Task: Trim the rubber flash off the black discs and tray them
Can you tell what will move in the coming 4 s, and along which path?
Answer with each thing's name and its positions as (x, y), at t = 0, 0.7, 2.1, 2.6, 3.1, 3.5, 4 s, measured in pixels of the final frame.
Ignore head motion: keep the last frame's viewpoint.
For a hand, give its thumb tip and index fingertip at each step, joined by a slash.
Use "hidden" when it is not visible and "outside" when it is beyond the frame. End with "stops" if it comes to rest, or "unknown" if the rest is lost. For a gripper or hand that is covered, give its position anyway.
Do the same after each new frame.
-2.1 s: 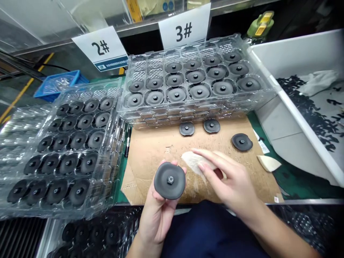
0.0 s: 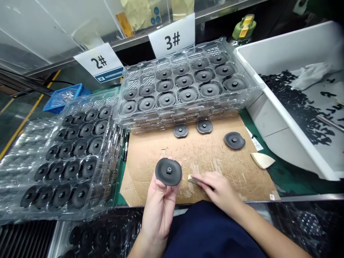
black rubber disc: (169, 171) hidden (174, 179) (168, 185) (173, 190) (173, 196) (178, 199)
white wedge sponge: (193, 178) (162, 191) (167, 180) (183, 195) (155, 207) (187, 176) (172, 180)
right hand: (203, 177)/(194, 172) (178, 190)/(161, 177) (185, 189)/(170, 173) (189, 201)/(174, 194) (169, 212)/(151, 204) (194, 174)/(184, 171) (179, 190)/(160, 189)

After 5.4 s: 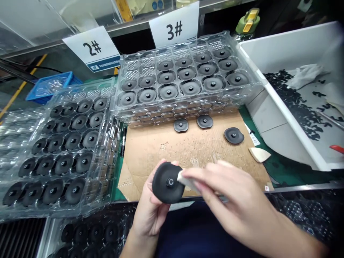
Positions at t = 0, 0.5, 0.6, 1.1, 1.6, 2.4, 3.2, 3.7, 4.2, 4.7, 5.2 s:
black rubber disc: (169, 183) (174, 191) (175, 193) (169, 197) (162, 246) (174, 231) (143, 70) (144, 69) stops
white wedge sponge: (188, 181) (163, 193) (178, 155) (186, 158) stops
black rubber disc: hidden hidden hidden hidden hidden hidden hidden outside (229, 153) hidden hidden
right hand: (195, 189)/(177, 180) (178, 189)/(160, 191) (186, 158)/(172, 156) (199, 160)/(191, 157) (202, 185)/(192, 182) outside outside (288, 93)/(287, 63) (201, 174)/(188, 162) outside/(245, 240) (273, 256)/(211, 232)

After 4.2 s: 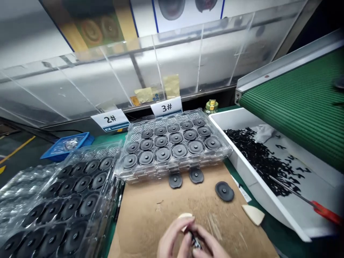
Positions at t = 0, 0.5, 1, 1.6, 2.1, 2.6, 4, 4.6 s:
black rubber disc: (195, 240) hidden hidden outside (123, 243) (140, 238) (241, 213) (251, 248)
left hand: (184, 230)/(186, 214) outside outside outside/(142, 244) (128, 256)/(142, 227) (142, 249)/(155, 223) (203, 224)/(213, 211) (201, 242)/(212, 225)
right hand: (193, 252)/(182, 232) outside outside (188, 235)/(181, 215) (166, 241)/(161, 232) (175, 245)/(167, 242) (241, 233)/(237, 230) (243, 257)/(240, 256)

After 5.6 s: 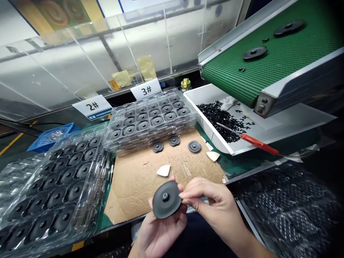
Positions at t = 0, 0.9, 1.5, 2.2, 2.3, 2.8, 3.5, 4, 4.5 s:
black rubber disc: (167, 199) (146, 175) (147, 174) (154, 175) (155, 176) (150, 174) (146, 178) (147, 181) (148, 181)
left hand: (156, 196)/(171, 182) (145, 179)/(152, 169) (147, 177)/(155, 169) (149, 175)/(161, 167) (149, 175)/(161, 167) (146, 176)/(153, 167) (139, 181)/(149, 169) (140, 182)/(147, 170) (141, 184)/(145, 172)
right hand: (184, 199)/(181, 200) (158, 177)/(149, 173) (160, 173)/(150, 168) (165, 167)/(162, 169) (163, 167)/(164, 175) (163, 172)/(155, 170) (158, 174)/(152, 173) (157, 176)/(153, 173) (159, 177)/(155, 175)

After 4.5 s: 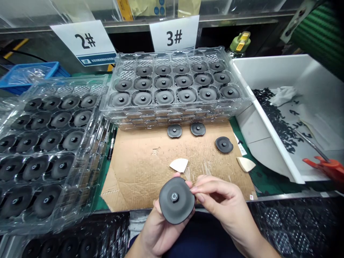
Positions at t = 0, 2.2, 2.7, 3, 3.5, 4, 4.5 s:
white wedge sponge: (179, 165) (171, 217) (177, 186) (169, 197) (187, 185) (192, 185) (199, 173)
black rubber disc: (176, 200) (169, 196) (170, 201) (170, 204) (171, 210) (174, 211) (174, 196)
left hand: (162, 196)/(170, 179) (174, 206)/(170, 174) unknown
right hand: (196, 199)/(192, 197) (183, 222)/(164, 207) (191, 214)/(171, 202) (174, 221)/(155, 217) (192, 185)/(183, 176) (196, 185)/(188, 174) (201, 179)/(194, 165)

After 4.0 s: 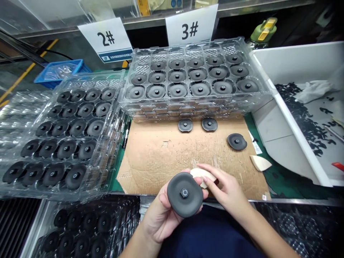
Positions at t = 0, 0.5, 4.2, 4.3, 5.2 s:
white wedge sponge: (202, 176) (211, 163) (202, 180) (191, 173) (190, 160)
black rubber disc: (185, 194) (185, 182) (181, 185) (179, 186) (172, 186)
left hand: (166, 196)/(186, 173) (176, 191)/(184, 165) (169, 190)/(177, 164) (171, 192)/(181, 163) (151, 180)/(175, 166)
right hand: (205, 177)/(198, 166) (212, 170)/(205, 156) (211, 186)/(194, 174) (207, 187)/(187, 179) (202, 157)/(193, 149)

